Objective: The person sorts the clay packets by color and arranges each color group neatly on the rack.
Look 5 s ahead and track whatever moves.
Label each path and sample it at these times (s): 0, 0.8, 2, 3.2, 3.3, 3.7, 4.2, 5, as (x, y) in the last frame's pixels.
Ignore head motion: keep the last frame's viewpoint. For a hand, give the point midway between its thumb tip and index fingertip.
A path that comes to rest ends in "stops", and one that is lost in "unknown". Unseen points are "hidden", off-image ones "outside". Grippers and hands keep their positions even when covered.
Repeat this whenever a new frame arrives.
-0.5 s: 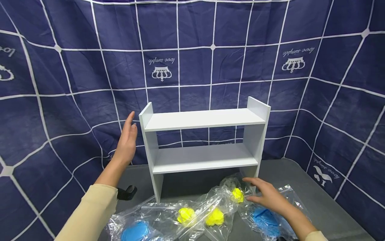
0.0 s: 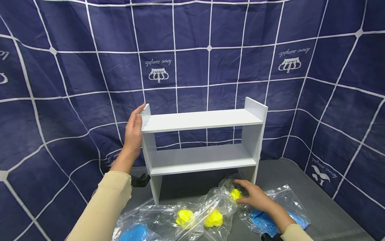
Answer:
small yellow clay packet: (236, 195) (235, 195) (242, 186) (240, 166) (241, 158) (241, 122) (240, 106) (237, 113)
left hand: (137, 109) (138, 115) stops
right hand: (234, 193) (230, 198) (239, 188) (241, 167) (242, 159) (243, 123) (241, 105) (237, 111)

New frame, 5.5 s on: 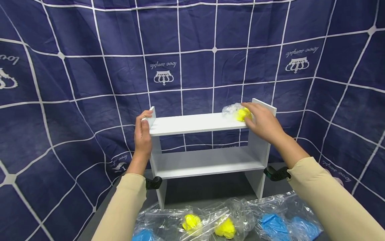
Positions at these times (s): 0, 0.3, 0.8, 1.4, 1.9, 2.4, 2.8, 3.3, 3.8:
yellow clay packet: (191, 222) (191, 222) (191, 222) (191, 222) (191, 222) (192, 224) (192, 225) (192, 226) (193, 212)
right hand: (243, 110) (242, 114) (220, 155) (188, 210) (187, 224) (187, 228) (188, 229) (188, 231) (190, 216)

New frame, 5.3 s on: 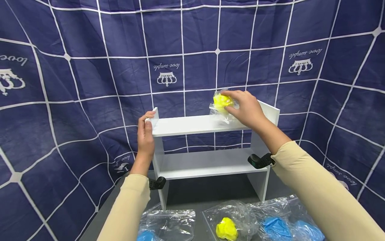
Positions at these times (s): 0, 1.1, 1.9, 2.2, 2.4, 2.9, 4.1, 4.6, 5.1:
yellow clay packet: (222, 102) (223, 112) (220, 114) stops
right hand: (222, 100) (221, 108) (217, 112) (214, 134) (212, 153) (215, 191) (224, 233) stops

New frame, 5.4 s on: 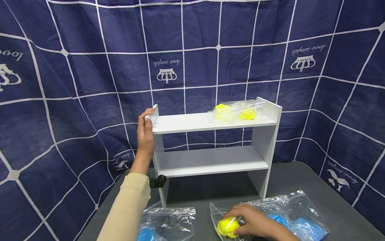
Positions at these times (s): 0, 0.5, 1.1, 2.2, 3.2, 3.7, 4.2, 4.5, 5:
large yellow clay packet: (229, 227) (223, 214) (221, 182) (206, 96) (202, 115) stops
right hand: (227, 230) (222, 218) (222, 184) (208, 93) (201, 111) (201, 107) (211, 115) (223, 137) (245, 184)

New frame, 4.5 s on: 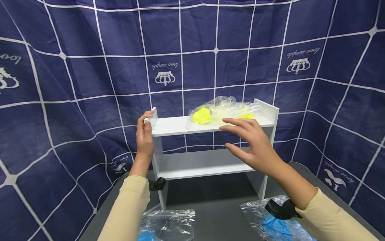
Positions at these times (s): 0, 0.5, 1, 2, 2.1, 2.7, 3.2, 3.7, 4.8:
bright blue clay packet: (277, 228) (277, 228) (277, 228) (276, 228) (276, 229) (273, 228) (268, 213) (260, 189) (236, 158)
right hand: (222, 138) (244, 184) (267, 216) (275, 234) (274, 234) (271, 231) (266, 216) (258, 193) (235, 158)

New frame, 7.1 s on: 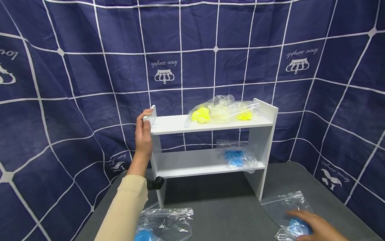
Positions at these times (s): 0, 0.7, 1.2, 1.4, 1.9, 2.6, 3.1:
blue clay packet: (299, 227) (298, 230) (294, 230) (286, 229) (256, 221) (228, 173) (218, 158)
right hand: (292, 230) (291, 233) (287, 233) (279, 233) (246, 223) (218, 174) (210, 158)

